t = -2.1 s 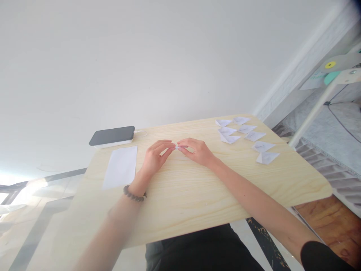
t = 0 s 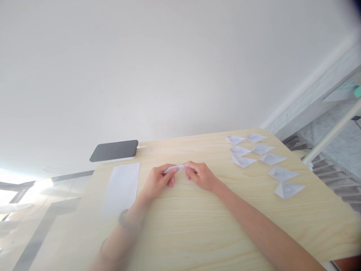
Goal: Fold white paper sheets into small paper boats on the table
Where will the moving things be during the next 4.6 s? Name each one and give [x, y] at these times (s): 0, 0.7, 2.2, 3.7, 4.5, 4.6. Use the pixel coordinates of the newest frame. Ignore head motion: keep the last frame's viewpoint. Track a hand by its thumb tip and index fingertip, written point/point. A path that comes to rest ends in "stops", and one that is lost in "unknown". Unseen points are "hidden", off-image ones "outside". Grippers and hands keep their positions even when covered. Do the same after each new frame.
left hand: [176, 170]/[180, 172] [178, 172]/[177, 162] [175, 167]/[176, 166] [176, 170]/[179, 169] [174, 167]/[177, 166] [174, 167]/[178, 166]
right hand: [186, 169]/[184, 175] [184, 169]/[182, 160] [188, 162]/[185, 166] [185, 169]/[183, 168] [186, 168]/[184, 163] [187, 169]/[184, 161]

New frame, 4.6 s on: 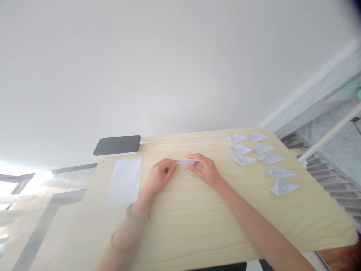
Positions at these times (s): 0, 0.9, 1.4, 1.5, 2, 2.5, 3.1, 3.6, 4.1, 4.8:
white paper boat: [184, 161] [186, 165] [185, 168] [185, 168] [186, 168] [186, 165] [185, 162] [183, 163] stops
left hand: [176, 165]/[180, 163] [177, 172]/[183, 171] [183, 171]/[185, 166] [184, 172]/[186, 166] [184, 173]/[185, 167] [184, 170]/[183, 166] [173, 167]/[178, 166] [173, 168]/[179, 168] [174, 168]/[181, 165] [176, 167]/[179, 167]
right hand: [189, 167]/[186, 159] [194, 165]/[190, 164] [188, 169]/[185, 165] [188, 170]/[186, 166] [190, 170]/[187, 166] [189, 170]/[187, 164] [197, 163]/[193, 163] [197, 166]/[191, 165] [198, 164]/[190, 164] [194, 167]/[187, 167]

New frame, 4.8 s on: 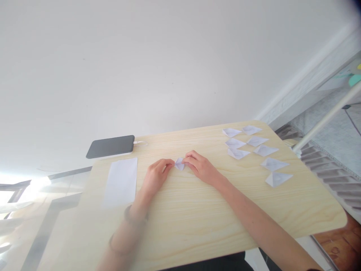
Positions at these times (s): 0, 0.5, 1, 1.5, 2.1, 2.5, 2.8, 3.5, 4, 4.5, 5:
white paper boat: [179, 163] [180, 166] [180, 166] [178, 159] [179, 158] [219, 165] [243, 165] [244, 168] stops
white paper sheet: [121, 182] [121, 182] [121, 182] [121, 182] [121, 182] [121, 182] [121, 182] [127, 183] [144, 177] [159, 171] [169, 165]
left hand: [171, 165]/[174, 165] [180, 170]/[181, 164] [181, 170]/[181, 163] [172, 164]/[171, 159] [172, 162]/[171, 154] [179, 169]/[181, 161] [179, 169]/[181, 161] [144, 188]/[136, 175] [146, 185]/[139, 173] [166, 182]/[159, 165] [161, 158]/[155, 146]
right hand: [189, 164]/[182, 164] [185, 167]/[182, 163] [186, 166]/[182, 164] [191, 158]/[187, 158] [193, 155]/[189, 155] [234, 163]/[230, 162] [259, 164]/[256, 162] [178, 176]/[171, 170] [168, 169]/[168, 158] [169, 166]/[169, 163] [180, 156]/[179, 160]

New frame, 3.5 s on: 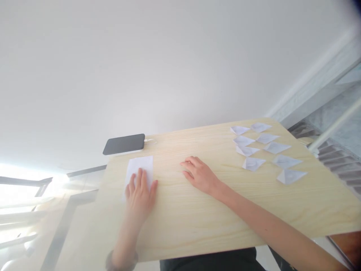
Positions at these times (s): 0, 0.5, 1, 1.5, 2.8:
white paper sheet: [139, 176] [154, 172] [168, 166] [178, 160] [182, 161]
left hand: [155, 182]/[146, 170] [156, 179]/[149, 169] [175, 177]/[168, 160] [170, 153]/[164, 143] [170, 151]/[175, 152]
right hand: [186, 171]/[180, 166] [177, 164]/[176, 155] [178, 161]/[178, 159] [188, 152]/[187, 156] [195, 154]/[185, 156]

